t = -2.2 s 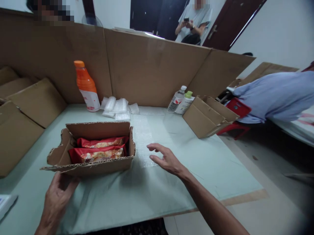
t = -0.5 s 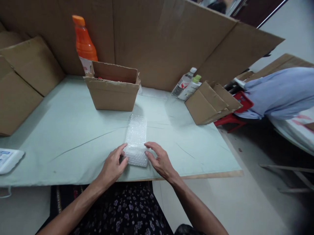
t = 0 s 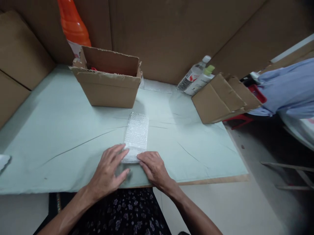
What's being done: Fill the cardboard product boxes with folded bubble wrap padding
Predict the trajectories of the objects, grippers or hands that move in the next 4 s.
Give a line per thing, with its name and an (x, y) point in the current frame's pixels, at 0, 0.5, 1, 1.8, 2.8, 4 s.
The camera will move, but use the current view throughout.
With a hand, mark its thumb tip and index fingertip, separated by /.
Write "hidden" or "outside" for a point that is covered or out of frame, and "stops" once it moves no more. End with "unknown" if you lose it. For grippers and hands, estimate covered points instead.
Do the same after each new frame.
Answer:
cardboard box with red snack packets: (109, 81) (109, 81) (109, 81) (109, 81) (115, 79) (101, 109)
bubble wrap sheet: (136, 138) (135, 132) (131, 136) (126, 150) (132, 150) (102, 118)
left hand: (126, 164)/(129, 149) (127, 155)/(131, 143) (125, 148)/(126, 137) (119, 151)/(118, 138) (98, 80)/(103, 76) (82, 135)/(92, 130)
right hand: (140, 161)/(134, 159) (140, 158)/(136, 153) (136, 157)/(133, 149) (130, 153)/(133, 148) (140, 151)/(140, 149) (118, 118)/(112, 120)

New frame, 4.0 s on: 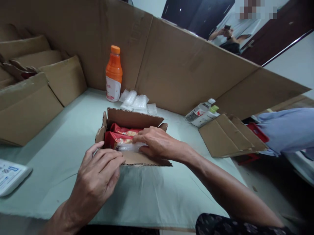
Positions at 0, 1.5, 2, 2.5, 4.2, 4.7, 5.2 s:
cardboard box with red snack packets: (132, 138) (156, 151) (184, 161) (269, 198) (257, 183) stops
bubble wrap sheet: (130, 147) (159, 162) (159, 162) hidden hidden hidden hidden
cardboard box with blue and white packets: hidden hidden hidden hidden (53, 133) (131, 143) (116, 118)
left hand: (116, 163)/(126, 159) (128, 162)/(120, 148) (163, 167)/(155, 152) (178, 202)/(182, 195) (58, 154)/(65, 145) (103, 160)/(92, 142) (108, 135)/(98, 124)
right hand: (141, 147)/(136, 148) (179, 194)/(191, 157) (198, 194)/(219, 172) (266, 216)/outside (136, 184)/(132, 171) (148, 169)/(150, 154) (139, 144)/(138, 132)

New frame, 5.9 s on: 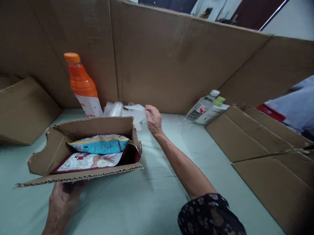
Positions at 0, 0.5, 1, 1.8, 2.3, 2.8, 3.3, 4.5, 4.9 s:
cardboard box with blue and white packets: (88, 153) (88, 153) (93, 157) (91, 153) (92, 164) stops
bubble wrap sheet: (137, 114) (168, 189) (175, 216) (175, 216) outside outside outside outside outside
left hand: (82, 177)/(75, 175) (84, 179)/(74, 169) (73, 185)/(68, 178) (79, 180)/(74, 176) (83, 220)/(73, 197) outside/(133, 229) outside/(125, 219) outside/(123, 227) outside
right hand: (147, 113)/(144, 112) (172, 162)/(171, 160) (135, 191)/(132, 168) (206, 206)/(186, 184) outside/(170, 234) outside outside/(163, 232) outside outside

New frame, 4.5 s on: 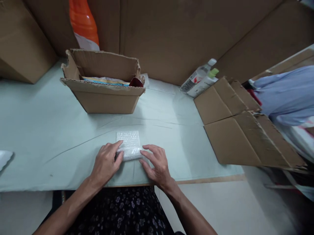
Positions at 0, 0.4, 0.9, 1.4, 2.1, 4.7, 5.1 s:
cardboard box with blue and white packets: (105, 85) (105, 85) (105, 85) (105, 85) (107, 82) (207, 108) (211, 106)
bubble wrap sheet: (129, 146) (130, 150) (130, 148) (132, 151) (111, 80) (222, 102) (222, 102)
left hand: (122, 150)/(124, 141) (122, 158)/(128, 147) (121, 148)/(125, 137) (122, 147)/(129, 134) (92, 104)/(97, 99) (193, 121)/(189, 106) (197, 118)/(197, 106)
right hand: (140, 158)/(137, 152) (136, 159)/(132, 154) (134, 150)/(133, 140) (140, 153)/(138, 150) (121, 77)/(119, 77) (205, 124)/(224, 119) (201, 128)/(207, 123)

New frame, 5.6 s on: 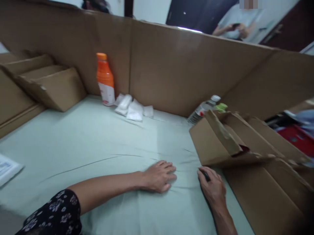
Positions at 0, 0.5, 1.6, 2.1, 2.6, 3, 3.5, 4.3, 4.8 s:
cardboard box with white and purple tissue packs: (56, 88) (56, 88) (58, 143) (108, 127) (113, 126) (116, 124) (111, 123) (118, 116) (118, 116)
bubble wrap sheet: (148, 112) (148, 112) (148, 112) (148, 112) (150, 111) (166, 133) (143, 163) (149, 162) (142, 178)
left hand: (169, 187)/(176, 180) (71, 107)/(73, 99) (27, 167)/outside (93, 141)/(88, 131) unknown
right hand: (199, 171)/(198, 169) (149, 165)/(150, 157) (112, 165)/(116, 146) (128, 153)/(132, 139) (150, 113)/(153, 109) (168, 133)/(170, 131) (148, 154)/(153, 141) (160, 167)/(163, 159) (171, 168)/(167, 165)

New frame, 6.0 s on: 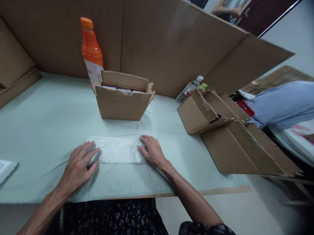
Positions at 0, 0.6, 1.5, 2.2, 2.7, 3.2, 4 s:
bubble wrap sheet: (118, 150) (126, 160) (124, 147) (124, 149) (121, 153) (120, 156) (131, 164)
left hand: (95, 160)/(100, 151) (108, 141)/(116, 139) (118, 158)/(119, 145) (117, 163)/(121, 153) (113, 161)/(117, 154) (109, 163)/(101, 151) (112, 113)/(115, 98)
right hand: (142, 147)/(140, 142) (136, 189)/(137, 170) (133, 167)/(127, 161) (130, 166)/(126, 162) (130, 166)/(126, 159) (127, 161)/(124, 159) (132, 163)/(132, 162)

